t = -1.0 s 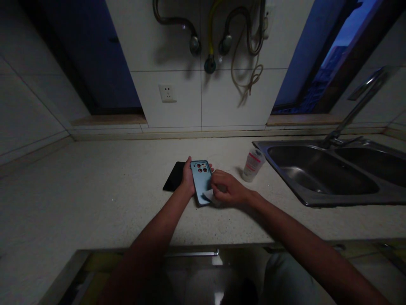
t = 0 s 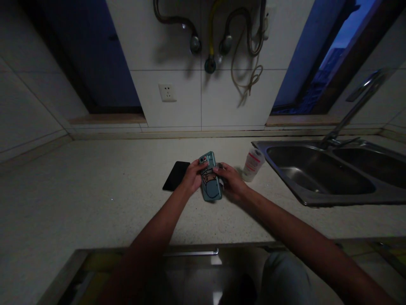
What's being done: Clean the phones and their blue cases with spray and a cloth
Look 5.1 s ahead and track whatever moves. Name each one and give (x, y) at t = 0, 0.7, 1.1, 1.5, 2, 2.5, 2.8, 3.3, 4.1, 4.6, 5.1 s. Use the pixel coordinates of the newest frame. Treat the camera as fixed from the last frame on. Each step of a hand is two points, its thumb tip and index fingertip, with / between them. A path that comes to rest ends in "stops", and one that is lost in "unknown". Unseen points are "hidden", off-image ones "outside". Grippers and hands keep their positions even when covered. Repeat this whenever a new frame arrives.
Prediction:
light blue phone case with cartoon print: (210, 177) (211, 180) (212, 184) (210, 186) (210, 185) (209, 183) (207, 181) (209, 186) (214, 190) (206, 182) (207, 185)
small white cleaning cloth: (220, 167) (223, 162) (221, 164) (207, 172) (203, 177) (198, 188) (202, 208) (217, 170) (206, 180) (220, 204) (214, 162)
left hand: (208, 164)/(206, 160) (205, 162)/(212, 157) (203, 160)/(217, 161) (200, 159)/(214, 161) (203, 160)/(215, 161) (201, 159)/(213, 163) (200, 158)/(211, 162) (203, 160)/(215, 164) (202, 159)/(218, 165) (195, 157)/(211, 159) (200, 158)/(216, 161)
right hand: (213, 169)/(214, 168) (219, 165)/(223, 161) (218, 173)/(219, 154) (212, 184)/(200, 173) (211, 178)/(205, 176) (205, 189)/(200, 187) (210, 205)/(206, 208) (219, 173)/(216, 173) (210, 188)/(203, 186) (207, 193)/(218, 198) (215, 172)/(211, 166)

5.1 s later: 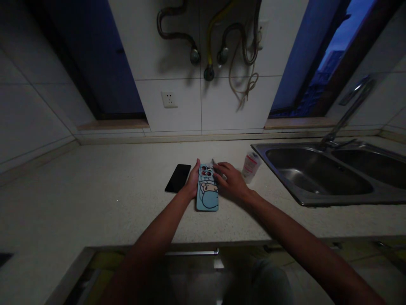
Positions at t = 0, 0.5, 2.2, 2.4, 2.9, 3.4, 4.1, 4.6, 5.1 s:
light blue phone case with cartoon print: (207, 186) (205, 181) (214, 179) (214, 179) (223, 192) (225, 206) stops
smartphone with black screen and white back: (178, 178) (178, 178) (178, 178) (178, 178) (178, 178) (178, 178) (196, 181) (200, 181) (204, 181)
small white cleaning cloth: (214, 164) (200, 198) (214, 168) (217, 165) (216, 168) (215, 170) (212, 171) (210, 173) (209, 174)
left hand: (201, 160)/(216, 163) (194, 159)/(209, 160) unknown
right hand: (215, 174)/(211, 168) (205, 206)/(202, 204) (214, 173)/(214, 172) (217, 171)/(217, 168) (219, 172)/(217, 168) (218, 174)/(216, 169) (216, 176)/(214, 171) (212, 181)/(208, 177) (212, 182)/(208, 179)

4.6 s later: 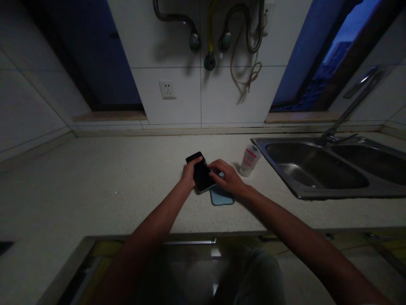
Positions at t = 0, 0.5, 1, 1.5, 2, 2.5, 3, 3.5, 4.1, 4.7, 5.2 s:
smartphone with black screen and white back: (198, 174) (203, 174) (210, 181) (208, 177) (203, 171) (207, 174) (207, 174) (202, 168) (205, 164) (200, 166) (203, 168)
small white cleaning cloth: (209, 166) (207, 167) (214, 161) (197, 171) (210, 163) (216, 162) (214, 176) (211, 190) (215, 183) (218, 168) (216, 153)
right hand: (211, 174)/(207, 170) (210, 175)/(206, 172) (212, 168)/(210, 153) (203, 189)/(195, 179) (211, 172)/(205, 169) (210, 170)/(209, 154) (207, 167)/(207, 177) (203, 181)/(203, 179) (208, 171)/(209, 170) (221, 154)/(215, 163) (215, 162)/(216, 148)

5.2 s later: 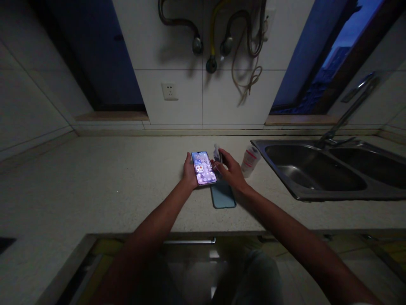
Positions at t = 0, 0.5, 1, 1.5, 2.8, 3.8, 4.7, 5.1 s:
smartphone with black screen and white back: (204, 168) (213, 174) (203, 165) (211, 171) (208, 175) (214, 181) (211, 177) (206, 172)
small white cleaning cloth: (217, 154) (203, 156) (203, 167) (199, 161) (212, 155) (204, 155) (213, 163) (206, 183)
left hand: (190, 154)/(209, 155) (197, 154)/(217, 156) (188, 153)/(209, 152) (200, 156)/(217, 156) (195, 153)/(216, 153) (203, 154)/(220, 154) (199, 153)/(216, 156) (192, 152)/(214, 151)
right hand: (215, 163)/(217, 149) (203, 175)/(200, 158) (209, 176)/(203, 172) (204, 182)/(196, 165) (210, 169)/(211, 148) (204, 180)/(201, 156) (219, 161)/(214, 155) (210, 181)/(209, 181)

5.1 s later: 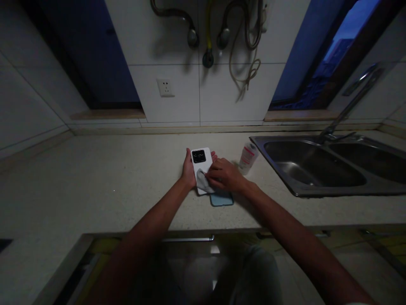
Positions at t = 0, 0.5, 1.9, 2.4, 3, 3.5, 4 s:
light blue phone case with cartoon print: (221, 197) (221, 197) (221, 197) (221, 197) (221, 197) (220, 187) (221, 181)
small white cleaning cloth: (204, 181) (213, 160) (211, 158) (207, 168) (224, 160) hidden hidden
left hand: (189, 150)/(211, 149) (191, 149)/(211, 152) (195, 150)/(214, 152) (191, 149)/(213, 152) (189, 146)/(205, 151) (200, 146)/(204, 155) (204, 156)/(202, 159)
right hand: (207, 179)/(206, 179) (221, 158)/(216, 155) (216, 161)/(211, 154) (211, 174)/(210, 174) (219, 160)/(223, 161) (223, 178)/(229, 181) (223, 170)/(225, 175)

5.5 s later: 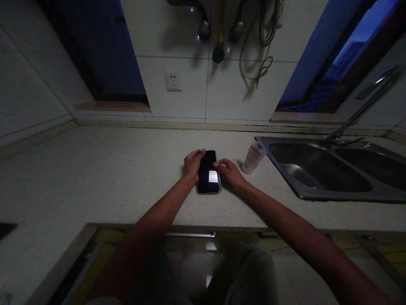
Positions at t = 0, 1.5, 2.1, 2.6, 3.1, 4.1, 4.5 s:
light blue phone case with cartoon print: (219, 180) (211, 182) (210, 181) (211, 181) (215, 175) (212, 177) (203, 187)
smartphone with black screen and white back: (208, 171) (208, 163) (208, 163) (209, 162) (214, 157) (204, 169) (203, 170)
left hand: (207, 150)/(202, 151) (197, 147)/(205, 149) (204, 155)/(206, 154) (207, 153)/(209, 154) (212, 164)/(213, 157) (217, 162)/(205, 155) (214, 169)/(202, 156)

